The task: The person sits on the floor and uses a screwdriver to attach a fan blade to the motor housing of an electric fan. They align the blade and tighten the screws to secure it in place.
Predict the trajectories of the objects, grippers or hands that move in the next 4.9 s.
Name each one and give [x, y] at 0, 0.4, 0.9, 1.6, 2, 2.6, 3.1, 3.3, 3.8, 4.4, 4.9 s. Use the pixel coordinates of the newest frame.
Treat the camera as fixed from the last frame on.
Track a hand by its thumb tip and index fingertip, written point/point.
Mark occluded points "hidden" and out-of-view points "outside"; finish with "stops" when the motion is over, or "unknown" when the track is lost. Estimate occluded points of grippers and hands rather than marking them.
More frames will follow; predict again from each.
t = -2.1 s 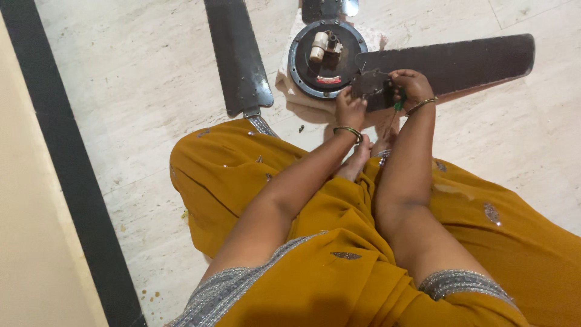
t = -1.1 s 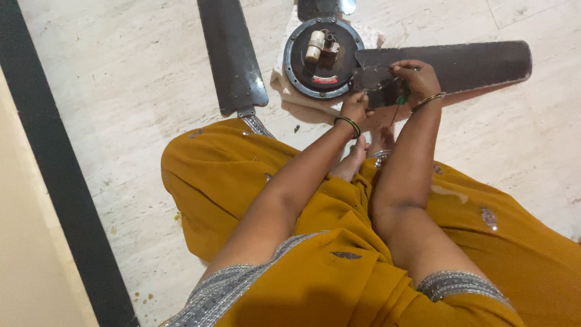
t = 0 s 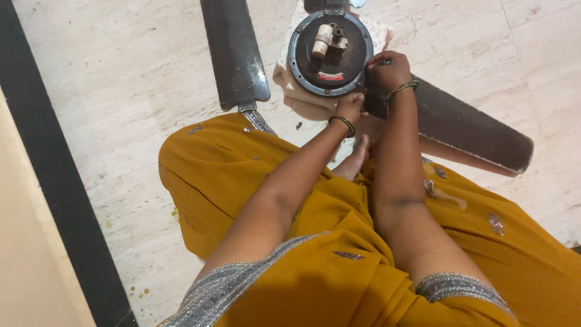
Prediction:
dark brown fan blade: [450, 124] [450, 122] [452, 122] [457, 121] [455, 121] [450, 119] [449, 121] [448, 122] [447, 120] [446, 115] [441, 116]
left hand: [364, 93]/[368, 98] [363, 93]/[366, 103] [365, 93]/[369, 98] [376, 92]/[376, 99] [372, 88]/[375, 95] [365, 94]/[363, 92] [357, 96]/[362, 80] [361, 94]/[362, 81] [361, 96]/[361, 82] [357, 87]/[367, 73] [352, 93]/[363, 78]
right hand: [370, 68]/[370, 65] [370, 67]/[371, 63] [370, 66]/[371, 61] [376, 64]/[378, 61] [373, 65]/[375, 61] [372, 58]/[373, 59] [369, 64]/[372, 61] [369, 64]/[372, 62] [379, 61]/[378, 57] [362, 128]/[363, 126] [317, 139]/[316, 136]

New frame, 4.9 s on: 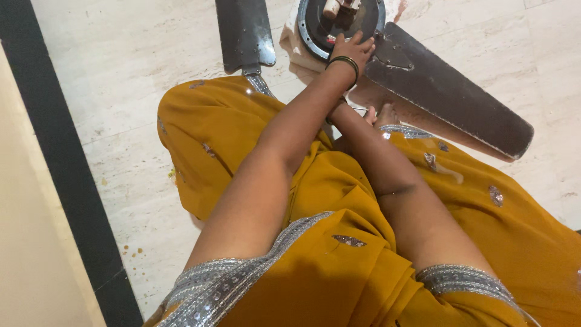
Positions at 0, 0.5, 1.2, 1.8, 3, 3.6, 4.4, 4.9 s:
dark brown fan blade: [450, 97] [447, 105] [451, 111] [459, 107] [461, 107] [458, 107] [454, 105] [462, 101]
green-handled screwdriver: hidden hidden [382, 103] [426, 31] [405, 34] [395, 35] [384, 37] [392, 30]
left hand: [358, 63]/[372, 47] [348, 75]/[363, 56] [353, 75]/[369, 59] [353, 73]/[370, 51] [353, 74]/[370, 50] [357, 70]/[362, 61] [355, 72]/[364, 54] [363, 55]/[369, 28]
right hand: [316, 111]/[315, 108] [319, 97]/[317, 94] [366, 92]/[356, 87] [439, 26]/[461, 10] [401, 32]/[400, 25] [375, 33]/[380, 34] [372, 34]/[380, 35] [379, 28]/[384, 29]

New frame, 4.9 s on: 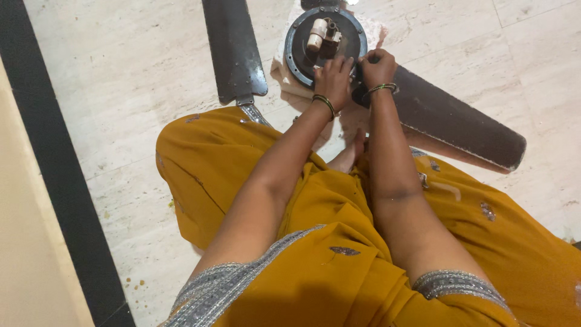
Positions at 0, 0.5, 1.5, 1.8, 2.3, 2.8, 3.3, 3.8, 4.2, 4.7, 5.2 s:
green-handled screwdriver: [373, 60] [372, 57] [388, 46] [383, 45] [380, 46] [374, 42] stops
left hand: [350, 83]/[352, 59] [355, 61]/[355, 56] [357, 61]/[356, 57] [356, 62]/[357, 57] [356, 61]/[358, 57] [356, 62]/[359, 58] [357, 64]/[358, 58] stops
right hand: [361, 58]/[366, 59] [359, 55]/[364, 59] [398, 35]/[412, 25] [391, 39]/[402, 27] [387, 41]/[396, 28] [373, 38]/[375, 27] [364, 37]/[376, 24] [369, 34]/[381, 22] [368, 38]/[377, 24] [362, 33]/[379, 24] [367, 39]/[380, 27]

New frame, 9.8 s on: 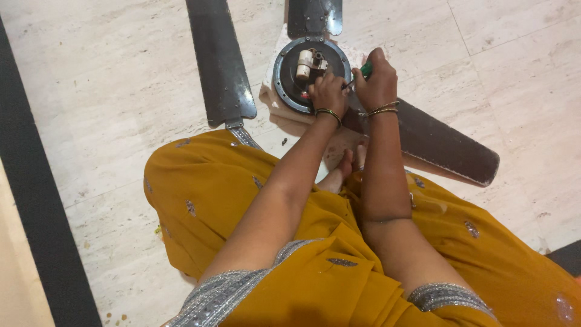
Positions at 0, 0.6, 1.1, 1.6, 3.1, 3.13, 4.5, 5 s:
green-handled screwdriver: [363, 73] [363, 71] [361, 73] [363, 74] [369, 83] [366, 86] [358, 86] [359, 89]
right hand: [353, 70]/[371, 63] [350, 66]/[371, 63] [362, 69]/[365, 57] [361, 67]/[371, 58] [360, 82]/[365, 77] [357, 85]/[362, 81] [347, 87]/[353, 89] [351, 88]/[354, 89]

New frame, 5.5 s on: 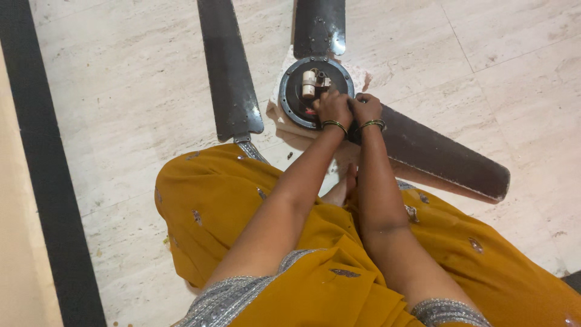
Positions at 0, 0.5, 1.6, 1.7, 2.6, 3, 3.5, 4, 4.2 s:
green-handled screwdriver: [363, 101] hidden [376, 91] [372, 90] [375, 85] [371, 87] [368, 89] [372, 91] [372, 90]
right hand: [349, 98]/[356, 101] [350, 101]/[355, 102] [379, 85]/[388, 75] [372, 89]/[380, 77] [376, 81]/[388, 70] [372, 81]/[383, 72] [367, 83]/[377, 74] [372, 85]/[382, 75] [374, 85]/[384, 75]

